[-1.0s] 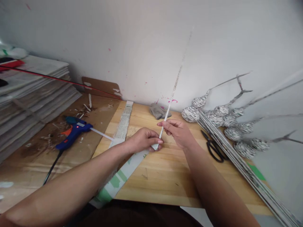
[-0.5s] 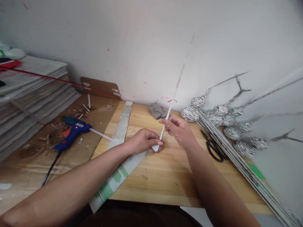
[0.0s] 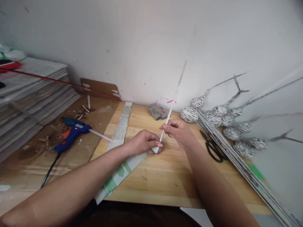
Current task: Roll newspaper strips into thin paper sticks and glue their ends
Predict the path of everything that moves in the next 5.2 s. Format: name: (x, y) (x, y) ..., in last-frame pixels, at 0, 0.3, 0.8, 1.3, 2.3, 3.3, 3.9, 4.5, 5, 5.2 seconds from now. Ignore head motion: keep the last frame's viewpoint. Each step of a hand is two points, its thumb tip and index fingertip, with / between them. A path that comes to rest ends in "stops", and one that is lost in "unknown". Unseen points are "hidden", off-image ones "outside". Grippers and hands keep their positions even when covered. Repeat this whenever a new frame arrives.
rolled newspaper stick: (178, 88) (181, 86) (180, 86) (185, 82) (186, 77) (192, 74) (194, 73) (183, 60) (181, 57) (196, 68)
left hand: (164, 145)/(162, 150) (165, 146)/(162, 151) (165, 145)/(162, 151) (165, 145)/(162, 150) (165, 144)/(163, 149) (164, 143)/(165, 147) (164, 143)/(165, 148) (163, 138)/(163, 143) (162, 139)/(162, 143) (162, 141)/(161, 144)
right hand: (162, 126)/(164, 130) (164, 124)/(164, 127) (165, 124)/(161, 126) (163, 127)/(165, 129) (164, 126)/(164, 128) (165, 127)/(161, 126) (162, 134)/(164, 134) (155, 111)/(158, 110) (165, 115)/(158, 112) (171, 114)/(163, 112)

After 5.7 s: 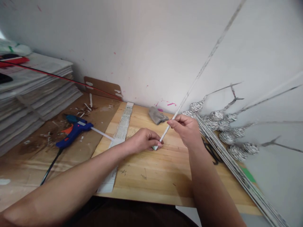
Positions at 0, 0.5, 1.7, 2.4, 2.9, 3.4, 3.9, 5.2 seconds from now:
rolled newspaper stick: (200, 74) (197, 76) (215, 108) (186, 135) (151, 143) (147, 150) (148, 146) (151, 173)
left hand: (163, 145)/(162, 147) (163, 146)/(162, 147) (158, 129)/(156, 127) (134, 104)/(135, 105) (125, 102)/(130, 106) (122, 101)/(127, 106) (124, 102)/(129, 108) (125, 104)/(130, 109)
right hand: (168, 121)/(170, 125) (169, 123)/(163, 122) (178, 117)/(179, 119) (146, 144)/(145, 134) (153, 144)/(148, 148) (144, 142)/(140, 150) (142, 143)/(143, 147) (136, 136)/(135, 142)

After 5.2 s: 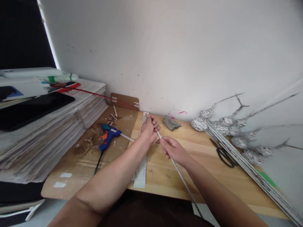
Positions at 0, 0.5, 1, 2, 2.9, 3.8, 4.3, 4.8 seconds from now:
rolled newspaper stick: (177, 170) (177, 169) (179, 172) (184, 192) (171, 196) (155, 200) (148, 201) (142, 192)
left hand: (148, 114)/(153, 118) (149, 114)/(154, 118) (150, 114)/(155, 119) (149, 135)/(152, 142) (124, 141)/(127, 148) (112, 151)/(117, 157) (108, 155)/(115, 160) (111, 159)/(119, 159)
right hand: (161, 139)/(160, 145) (162, 137)/(159, 145) (163, 140)/(161, 147) (173, 174)/(167, 185) (168, 182)/(164, 200) (129, 183)/(134, 183) (124, 171)/(124, 184) (119, 178)/(120, 171)

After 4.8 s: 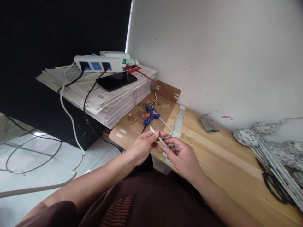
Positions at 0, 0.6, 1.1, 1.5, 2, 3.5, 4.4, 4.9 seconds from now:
rolled newspaper stick: (180, 165) (177, 168) (175, 168) (174, 168) (171, 166) (163, 158) (168, 154) (167, 154)
blue hot glue gun: (152, 115) (152, 115) (152, 115) (152, 115) (152, 115) (171, 110) (178, 128) (177, 128)
left hand: (160, 132)/(164, 134) (160, 136)/(161, 132) (157, 136)/(158, 131) (158, 135)/(158, 134) (150, 133)/(149, 133) (142, 124)/(140, 122) (152, 121)/(149, 120) (152, 120)/(149, 120)
right hand: (163, 147)/(162, 143) (161, 144)/(159, 148) (162, 138)/(165, 132) (154, 131)/(154, 134) (153, 122)/(152, 129) (166, 115)/(162, 119) (172, 136)/(169, 139) (172, 137)/(169, 138)

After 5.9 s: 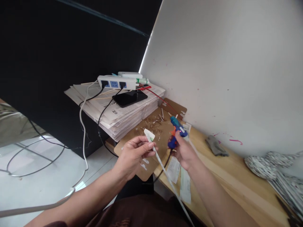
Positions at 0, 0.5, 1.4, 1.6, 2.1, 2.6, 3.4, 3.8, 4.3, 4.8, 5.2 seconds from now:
rolled newspaper stick: (170, 183) (168, 185) (191, 187) (197, 195) (203, 208) (195, 207) (200, 212) (206, 220) outside outside outside
blue hot glue gun: (176, 131) (160, 128) (159, 132) stops
left hand: (153, 144)/(151, 142) (149, 147)/(146, 145) (169, 149)/(166, 148) (175, 152)/(171, 151) (181, 157)/(177, 154) (174, 158)/(170, 156) (175, 163)/(172, 164) (183, 168)/(179, 168) (193, 177)/(192, 173) (193, 173)/(189, 166) (179, 161)/(178, 161)
right hand: (176, 130)/(172, 138) (158, 126)/(157, 132) (178, 167)/(177, 174) (185, 169)/(180, 178) (188, 173)/(181, 181) (179, 173)/(172, 183) (185, 182)/(177, 193) (190, 194)/(182, 196) (202, 198)/(192, 215) (256, 226)/(238, 225) outside

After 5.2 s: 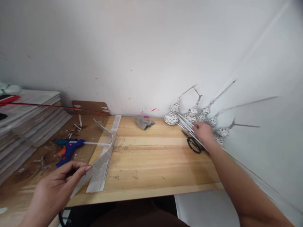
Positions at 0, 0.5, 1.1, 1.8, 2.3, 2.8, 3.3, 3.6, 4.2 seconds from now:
gray cloth rag: (144, 122) (144, 122) (144, 122) (140, 128) (141, 128) (142, 129) (143, 126) (145, 120) (145, 121)
flat newspaper strip: (106, 154) (106, 154) (116, 158) (118, 159) (118, 159) (118, 159) (118, 159) (119, 161) (119, 165)
left hand: (87, 168)/(87, 169) (89, 163)/(90, 159) (115, 174)/(118, 172) (134, 129)/(136, 126) (137, 128)/(134, 130) (140, 134)/(135, 135) (117, 141)/(112, 141) (127, 147)/(125, 142) (128, 152)/(122, 133)
right hand: (194, 125)/(192, 123) (185, 120)/(186, 117) (116, 145)/(122, 149) (140, 129)/(139, 128) (142, 124)/(142, 126) (146, 121)/(145, 123) (147, 121)/(147, 123) (143, 126)/(142, 122) (124, 143)/(125, 141)

